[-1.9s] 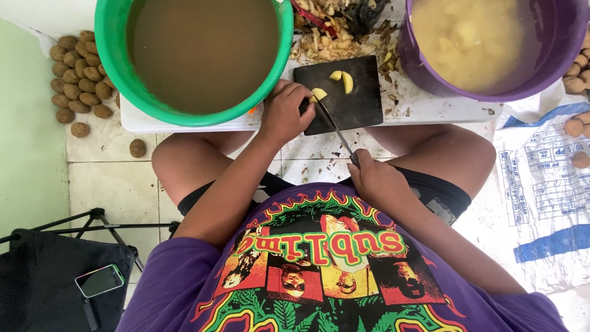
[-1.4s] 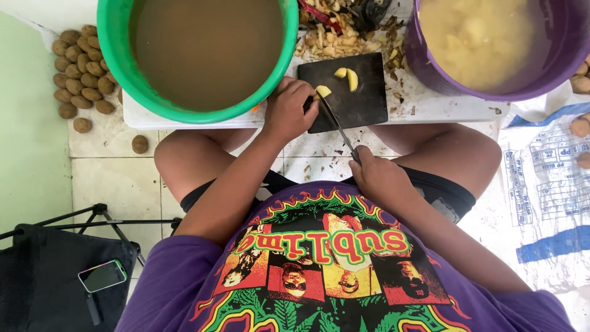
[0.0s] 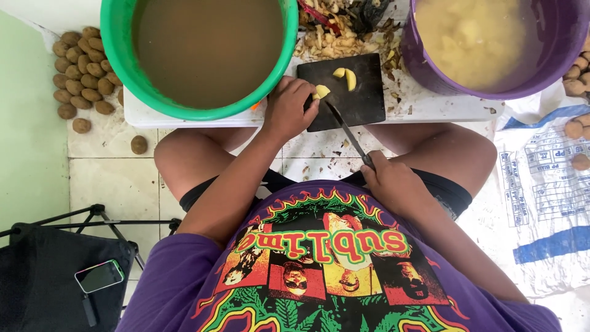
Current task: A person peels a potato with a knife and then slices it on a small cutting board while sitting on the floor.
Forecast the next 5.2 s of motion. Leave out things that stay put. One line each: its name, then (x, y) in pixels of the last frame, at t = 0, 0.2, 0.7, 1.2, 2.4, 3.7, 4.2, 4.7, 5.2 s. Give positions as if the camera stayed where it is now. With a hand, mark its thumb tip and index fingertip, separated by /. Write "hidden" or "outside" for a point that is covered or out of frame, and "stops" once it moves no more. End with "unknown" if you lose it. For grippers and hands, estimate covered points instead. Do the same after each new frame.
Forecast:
kitchen knife: (354, 142) (351, 138) (347, 135) (346, 137) (352, 140) (346, 136) (342, 134) (347, 137) (353, 141)
right hand: (367, 168)/(373, 161) (361, 163)/(367, 154) (357, 157)/(363, 149) (354, 159)/(362, 152) (364, 167)/(371, 159) (355, 159)/(362, 152) (347, 154)/(356, 147) (354, 160)/(364, 154) (367, 168)/(372, 160)

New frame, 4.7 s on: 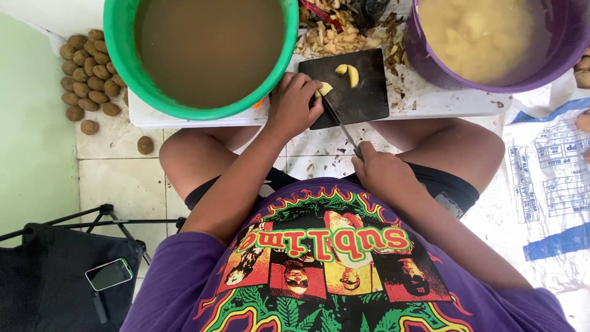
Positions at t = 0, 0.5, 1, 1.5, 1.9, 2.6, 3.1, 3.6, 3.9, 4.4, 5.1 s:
right hand: (356, 159)/(366, 152) (369, 167)/(374, 159) (362, 160)/(368, 152) (359, 161)/(366, 153) (357, 159)/(364, 151) (352, 156)/(361, 148) (367, 165)/(375, 159) (360, 158)/(368, 151) (359, 159)/(367, 152) (358, 158)/(364, 151) (353, 157)/(360, 149)

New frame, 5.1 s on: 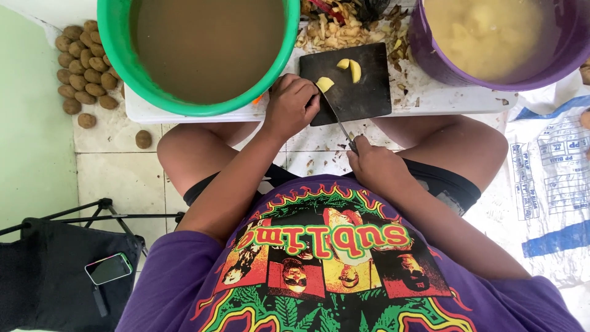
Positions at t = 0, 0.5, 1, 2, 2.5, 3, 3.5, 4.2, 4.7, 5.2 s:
right hand: (353, 154)/(360, 147) (355, 155)/(365, 148) (366, 163)/(373, 156) (358, 155)/(365, 147) (355, 156)/(363, 149) (353, 155)/(361, 147) (369, 164)/(376, 156) (360, 157)/(366, 150) stops

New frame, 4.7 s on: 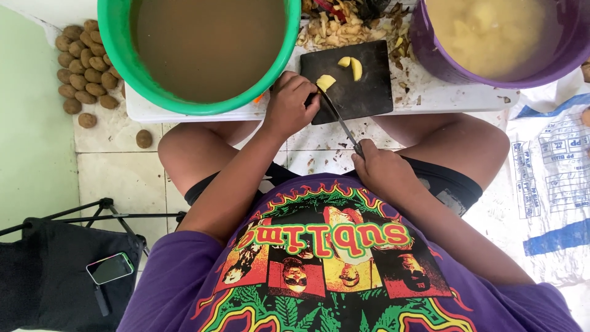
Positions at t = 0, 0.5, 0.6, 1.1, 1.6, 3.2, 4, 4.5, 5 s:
kitchen knife: (349, 135) (348, 134) (350, 136) (365, 139) (373, 130) (384, 103) (382, 108) stops
peeled potato chunk: (325, 82) (326, 83) (326, 83) (324, 83) (327, 86) (459, 22) hidden hidden hidden
left hand: (317, 94)/(315, 92) (316, 94)/(315, 92) (317, 93)/(316, 93) (314, 94)/(318, 80) (314, 92)/(341, 67) (441, 32)/(439, 11) (354, 63)/(355, 30) (346, 76)/(350, 55) (345, 65)/(348, 51)
right hand: (358, 156)/(365, 149) (356, 157)/(365, 149) (359, 158)/(369, 152) (376, 166)/(385, 155) (383, 153)/(381, 142) (406, 141)/(415, 117) unknown

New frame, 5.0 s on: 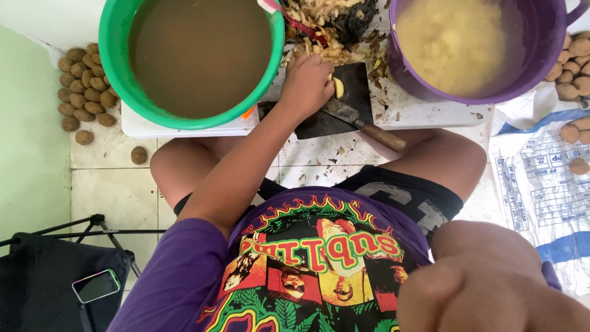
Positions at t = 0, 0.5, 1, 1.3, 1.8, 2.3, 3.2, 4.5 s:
kitchen knife: (356, 121) (350, 121) (350, 123) (354, 125) (356, 127) (330, 123) (326, 138) (328, 136)
small peeled potato wedge: (329, 78) (301, 107) (299, 107) (300, 108) (300, 109) (300, 109) hidden hidden
left hand: (326, 83)/(329, 70) (307, 112)/(300, 103) (309, 111)/(303, 92) (308, 100)/(310, 100) (342, 142)/(355, 141) (368, 165)/(385, 96) (302, 111)/(303, 105) (304, 108)/(308, 104)
right hand: outside/(395, 324) (370, 145)/(362, 125) (366, 147)/(359, 127) (370, 149)/(363, 127) (372, 154)/(365, 131) (357, 160)/(353, 140) (333, 160)/(333, 139) (334, 158)/(335, 137)

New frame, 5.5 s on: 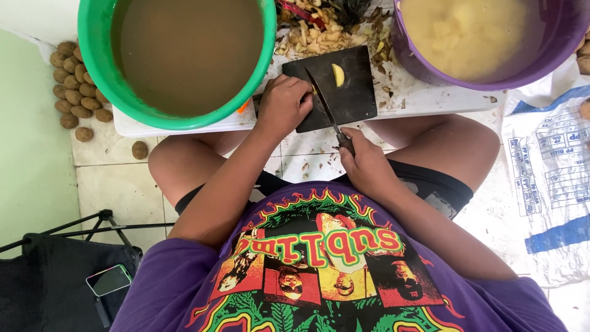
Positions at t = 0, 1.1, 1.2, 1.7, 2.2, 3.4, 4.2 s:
right hand: (344, 149)/(343, 129) (357, 164)/(355, 144) (356, 164)/(355, 144) (350, 161)/(349, 142) (349, 161)/(349, 144) (348, 160)/(347, 142) (359, 167)/(357, 147)

